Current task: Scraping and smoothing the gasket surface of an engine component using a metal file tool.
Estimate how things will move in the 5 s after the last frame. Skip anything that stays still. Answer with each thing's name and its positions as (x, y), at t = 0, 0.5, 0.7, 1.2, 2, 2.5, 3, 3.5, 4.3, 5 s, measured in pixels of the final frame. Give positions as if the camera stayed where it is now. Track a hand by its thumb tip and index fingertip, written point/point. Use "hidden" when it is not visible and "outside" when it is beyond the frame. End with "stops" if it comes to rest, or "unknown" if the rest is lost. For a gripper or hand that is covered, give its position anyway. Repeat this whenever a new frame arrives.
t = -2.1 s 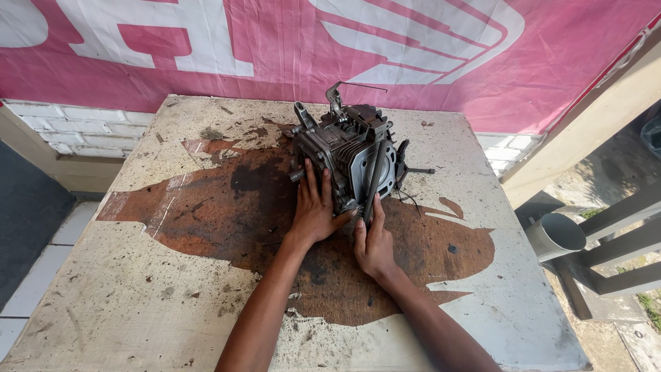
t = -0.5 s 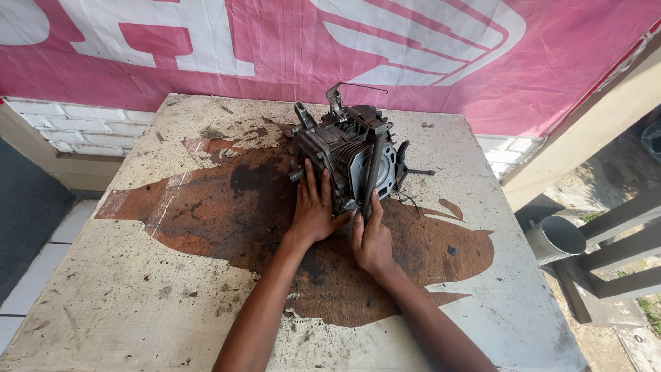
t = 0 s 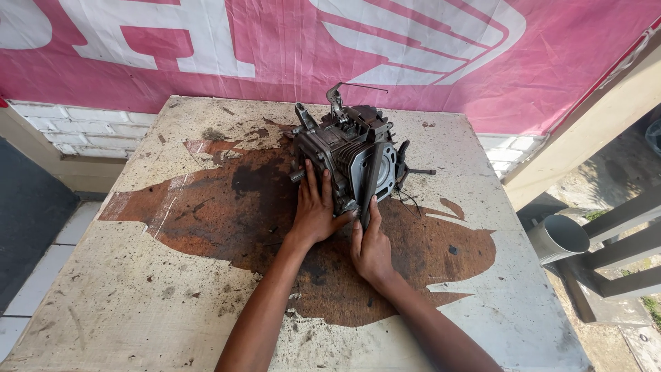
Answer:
long dark metal file: (371, 184) (420, 165) (379, 190) (362, 225) (356, 225) (366, 219) (368, 222) (371, 225) (357, 222) (361, 248)
right hand: (360, 224)/(375, 199) (399, 204)/(416, 180) (371, 216)/(386, 197) (386, 210)/(379, 198) (365, 221)/(387, 188) (372, 218)/(420, 186) (387, 213)/(413, 190) (398, 216)/(408, 194) (387, 215)/(398, 199) (371, 241)/(387, 210)

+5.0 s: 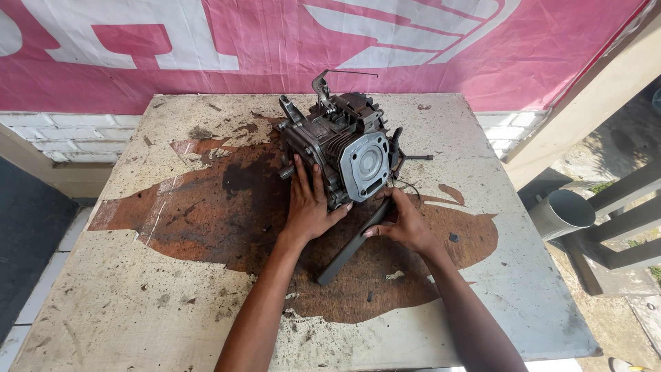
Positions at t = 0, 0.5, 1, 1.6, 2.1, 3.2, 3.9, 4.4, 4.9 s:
long dark metal file: (356, 241) (353, 215) (353, 209) (354, 208) (354, 208) (329, 223) (332, 224) (346, 219) (347, 220)
left hand: (348, 206)/(316, 163) (350, 206)/(318, 163) (348, 208)/(317, 164) (346, 205)/(315, 163) (349, 203)/(315, 162) (331, 212)/(305, 161) (336, 212)/(306, 167) (339, 214)/(303, 172) (338, 212)/(304, 173)
right hand: (366, 234)/(380, 200) (373, 210)/(388, 197) (371, 204)/(387, 190) (371, 203)/(388, 188) (371, 204)/(388, 189) (348, 216)/(368, 202) (347, 218)/(367, 201) (362, 213)/(382, 196) (363, 215)/(385, 198)

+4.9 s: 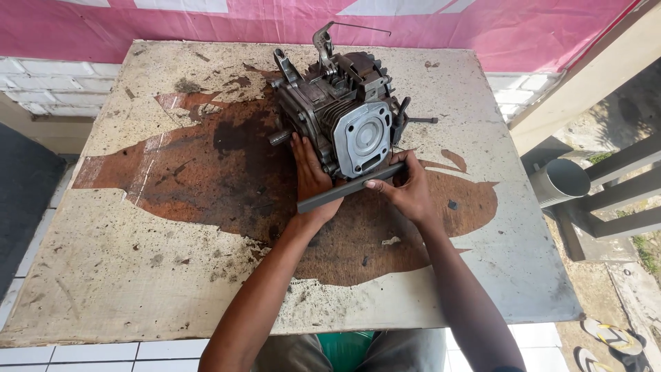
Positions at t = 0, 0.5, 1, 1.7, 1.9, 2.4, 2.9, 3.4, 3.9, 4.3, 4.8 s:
long dark metal file: (351, 187) (336, 192) (345, 187) (336, 186) (352, 185) (350, 187) (344, 187) (341, 185) (346, 186) (347, 187) (347, 197)
left hand: (342, 177)/(307, 135) (344, 172)/(309, 134) (346, 175)/(308, 134) (346, 176)/(309, 137) (346, 175)/(307, 135) (346, 174)/(310, 136) (348, 175)/(314, 135) (344, 177)/(319, 135) stops
right hand: (368, 182)/(392, 165) (356, 187)/(379, 171) (365, 184)/(386, 168) (356, 184)/(378, 172) (368, 183)/(388, 169) (367, 187)/(390, 172) (361, 186)/(387, 169) (361, 185)/(378, 177) (368, 188)/(383, 179) (367, 187)/(383, 179) (366, 196)/(385, 182)

